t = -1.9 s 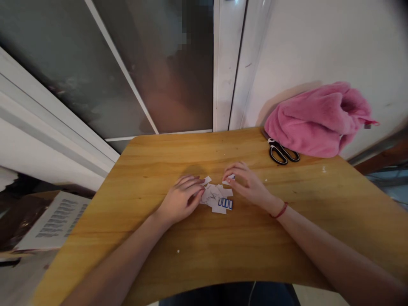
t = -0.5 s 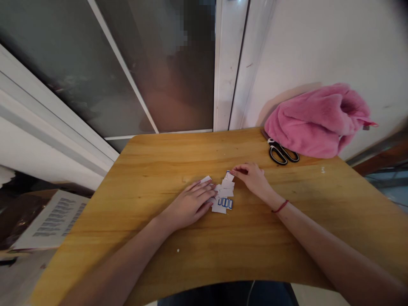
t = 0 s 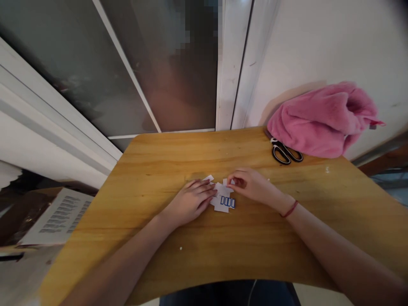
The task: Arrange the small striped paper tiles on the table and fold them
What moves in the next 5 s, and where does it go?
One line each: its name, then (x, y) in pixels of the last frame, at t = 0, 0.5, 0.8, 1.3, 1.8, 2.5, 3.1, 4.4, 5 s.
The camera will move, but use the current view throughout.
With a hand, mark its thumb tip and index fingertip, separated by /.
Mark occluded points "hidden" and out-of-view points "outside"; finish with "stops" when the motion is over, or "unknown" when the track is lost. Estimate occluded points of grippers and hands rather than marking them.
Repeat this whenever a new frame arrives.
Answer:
pile of small striped paper tiles: (222, 196) (218, 193) (217, 193) (215, 193) (218, 193) (215, 193) (210, 199) (205, 198) (214, 201)
left hand: (211, 200)/(219, 193) (206, 191)/(212, 186) (204, 189)/(210, 184) (205, 189)/(209, 177) (210, 197)/(222, 186) (212, 201)/(217, 187) (205, 206)/(203, 190) (199, 178)/(195, 172) (208, 197)/(204, 188)
right hand: (228, 185)/(229, 186) (231, 208)/(230, 198) (231, 202)/(232, 200) (226, 197)/(229, 197) (225, 185)/(219, 170) (228, 179)/(223, 168) (219, 204)/(219, 199) (220, 203)/(220, 205) (240, 166)/(238, 162)

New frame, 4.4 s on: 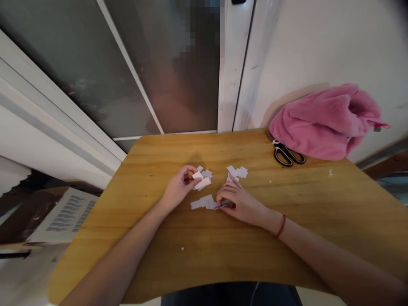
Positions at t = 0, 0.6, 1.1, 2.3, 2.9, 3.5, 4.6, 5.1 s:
pile of small striped paper tiles: (207, 199) (216, 202) (215, 204) (213, 206) (212, 200) (212, 202) (214, 205) (217, 207)
left hand: (201, 179)/(198, 174) (210, 198)/(207, 189) (207, 205)/(209, 198) (213, 215)/(211, 204) (199, 203)/(201, 194) (205, 201)/(202, 199) (210, 203)/(207, 204) (209, 207)/(209, 203)
right hand: (222, 204)/(222, 207) (243, 168)/(240, 164) (219, 213)/(225, 198) (216, 213)/(216, 209) (227, 207)/(225, 201) (226, 209)/(227, 206) (225, 211)/(228, 207) (225, 215)/(226, 205)

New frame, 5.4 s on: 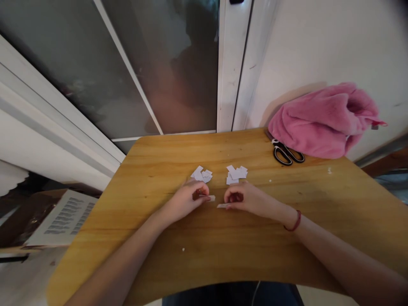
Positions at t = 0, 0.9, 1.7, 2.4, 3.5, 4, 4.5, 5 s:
pile of small striped paper tiles: (215, 200) (215, 180) (212, 189) (216, 190) (216, 191) (218, 194) (217, 192) (212, 188)
left hand: (209, 197)/(206, 198) (204, 186)/(201, 180) (208, 180)/(203, 178) (207, 181)/(205, 179) (199, 180)/(201, 175) (217, 206)/(218, 194) (214, 200)/(211, 199) (192, 175)/(194, 172)
right hand: (225, 205)/(227, 203) (232, 179)/(232, 171) (221, 189)/(216, 185) (230, 177)/(227, 177) (232, 182)/(241, 192) (219, 203)/(217, 186) (224, 194)/(224, 194) (219, 198)/(220, 186)

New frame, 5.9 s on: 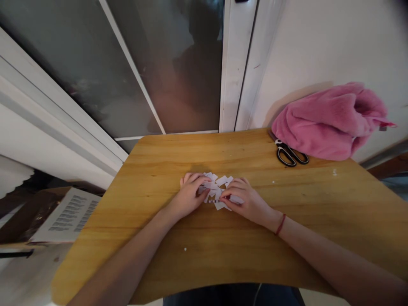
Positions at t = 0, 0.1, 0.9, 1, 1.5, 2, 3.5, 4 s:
pile of small striped paper tiles: (216, 190) (219, 192) (221, 194) (223, 194) (228, 193) (230, 193) (219, 187) (224, 195)
left hand: (208, 188)/(213, 183) (208, 189)/(213, 181) (223, 213)/(223, 191) (222, 211)/(225, 194) (228, 210)/(224, 192) (227, 208)/(224, 200) (215, 193)/(213, 174) (226, 216)/(219, 178)
right hand: (223, 197)/(223, 198) (228, 189)/(228, 191) (227, 207)/(223, 188) (227, 206)/(224, 188) (234, 180)/(235, 175) (234, 180)/(234, 176) (226, 191)/(227, 171) (236, 180)/(235, 163)

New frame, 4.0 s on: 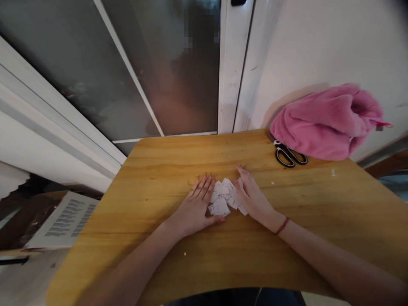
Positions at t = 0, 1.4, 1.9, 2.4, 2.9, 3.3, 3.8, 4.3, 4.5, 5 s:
pile of small striped paper tiles: (224, 197) (226, 198) (224, 200) (220, 203) (218, 200) (221, 195) (222, 187) (219, 190) (205, 178) (219, 188)
left hand: (226, 219)/(218, 180) (222, 202)/(226, 183) (227, 208)/(224, 181) (223, 210)/(215, 194) (215, 194)/(212, 185) (216, 193)/(211, 183) (201, 179)/(196, 174) (215, 187)/(213, 185) (200, 176)/(198, 176) (220, 190)/(216, 187)
right hand: (235, 182)/(235, 164) (235, 179)/(225, 170) (235, 181)/(229, 167) (241, 175)/(235, 167) (222, 193)/(220, 182) (219, 197)/(219, 183) (226, 187)/(227, 182) (220, 194)/(222, 190) (223, 189)/(226, 186) (219, 191)/(225, 190)

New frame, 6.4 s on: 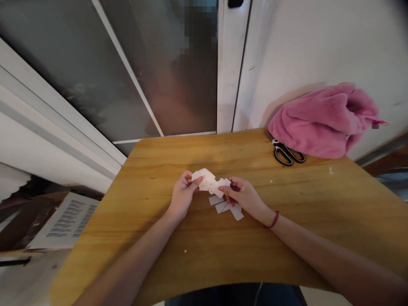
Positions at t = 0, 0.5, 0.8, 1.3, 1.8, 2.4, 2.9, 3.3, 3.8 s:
pile of small striped paper tiles: (210, 183) (218, 188) (215, 186) (219, 188) (213, 185) (212, 181) (215, 183) (217, 185) (205, 179)
left hand: (202, 177)/(195, 180) (213, 183)/(214, 182) (212, 185)/(210, 182) (221, 194)/(221, 186) (217, 188)/(214, 180) (210, 181)/(211, 179) (211, 184)/(213, 179) (219, 188)/(218, 188) (205, 178)/(206, 177)
right hand: (220, 187)/(223, 189) (220, 186)/(227, 189) (221, 186)/(228, 189) (219, 187)/(226, 186) (225, 187)/(223, 178) (219, 190)/(220, 195) (218, 188)/(222, 199) (219, 187)/(225, 198) (222, 184)/(224, 196)

